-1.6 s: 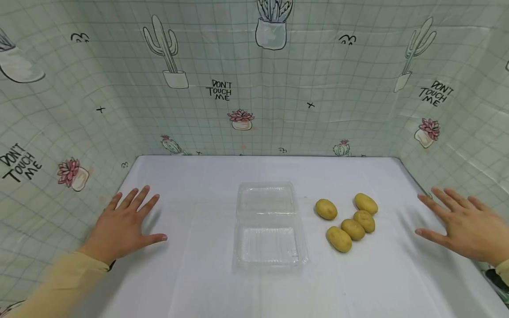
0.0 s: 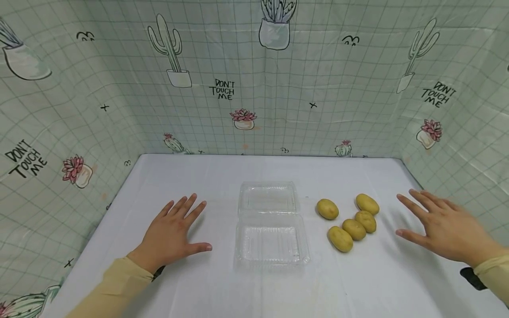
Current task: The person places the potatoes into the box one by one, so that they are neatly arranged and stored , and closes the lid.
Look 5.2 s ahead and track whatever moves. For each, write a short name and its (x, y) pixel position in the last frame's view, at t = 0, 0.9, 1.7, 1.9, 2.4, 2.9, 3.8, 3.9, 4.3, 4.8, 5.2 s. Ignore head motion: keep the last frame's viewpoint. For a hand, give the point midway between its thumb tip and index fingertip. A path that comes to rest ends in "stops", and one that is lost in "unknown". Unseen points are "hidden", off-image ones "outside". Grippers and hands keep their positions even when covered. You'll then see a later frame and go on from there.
right hand: (396, 214) (373, 222) (352, 233) (349, 232) (340, 239) (337, 240) (333, 240) stops

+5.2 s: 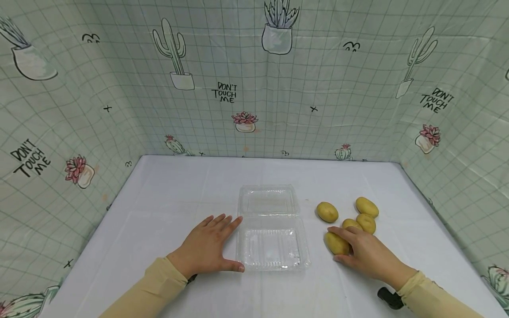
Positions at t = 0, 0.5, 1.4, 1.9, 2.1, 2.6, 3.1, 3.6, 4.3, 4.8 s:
yellow potato: (336, 243) (337, 235) (320, 221) (295, 223) (288, 225) (277, 228) (269, 235) (265, 241) (264, 239) (259, 236)
right hand: (332, 242) (332, 235) (317, 222) (293, 224) (286, 226) (275, 229) (267, 236) (264, 241) (265, 238) (262, 233)

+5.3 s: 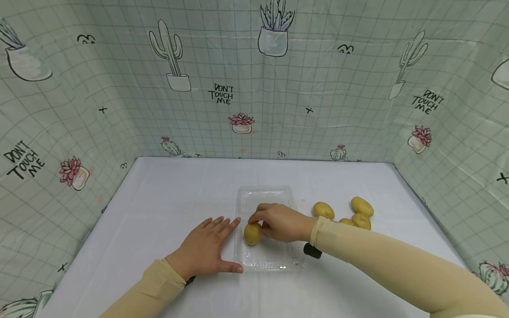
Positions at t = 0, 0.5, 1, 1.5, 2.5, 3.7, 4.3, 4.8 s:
right hand: (258, 227) (256, 225) (255, 225) (255, 227) (257, 237) (276, 217) (334, 210) (346, 221)

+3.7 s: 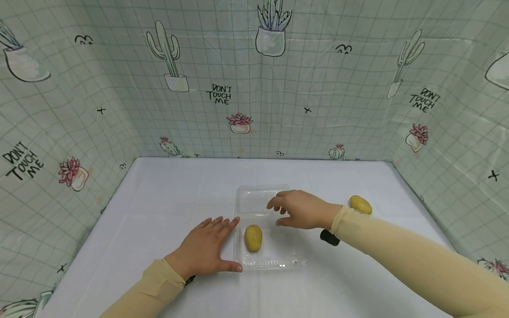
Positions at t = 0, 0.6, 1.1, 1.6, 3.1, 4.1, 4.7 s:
yellow potato: (345, 223) (345, 223) (345, 223) (346, 228) (345, 228) (334, 211) (313, 212)
right hand: (275, 216) (333, 208) (344, 219) (344, 227) (343, 227) (331, 211) (311, 213)

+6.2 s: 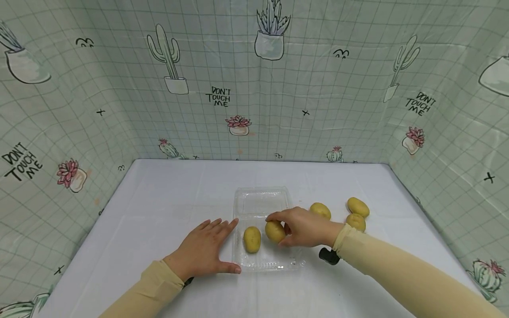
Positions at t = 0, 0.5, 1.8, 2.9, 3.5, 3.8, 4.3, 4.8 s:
yellow potato: (275, 231) (271, 236) (267, 238) stops
right hand: (275, 232) (271, 236) (269, 239) (272, 235) (306, 212) (328, 210) (351, 215) (356, 222)

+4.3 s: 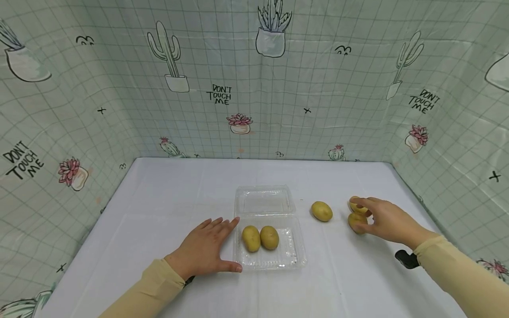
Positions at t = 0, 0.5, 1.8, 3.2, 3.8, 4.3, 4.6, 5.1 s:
yellow potato: (357, 223) (358, 223) (357, 224) (352, 225) (350, 224) (343, 218) (337, 214) (316, 212)
right hand: (353, 214) (358, 221) (354, 223) (349, 223) (348, 222) (342, 217) (336, 215) (316, 213)

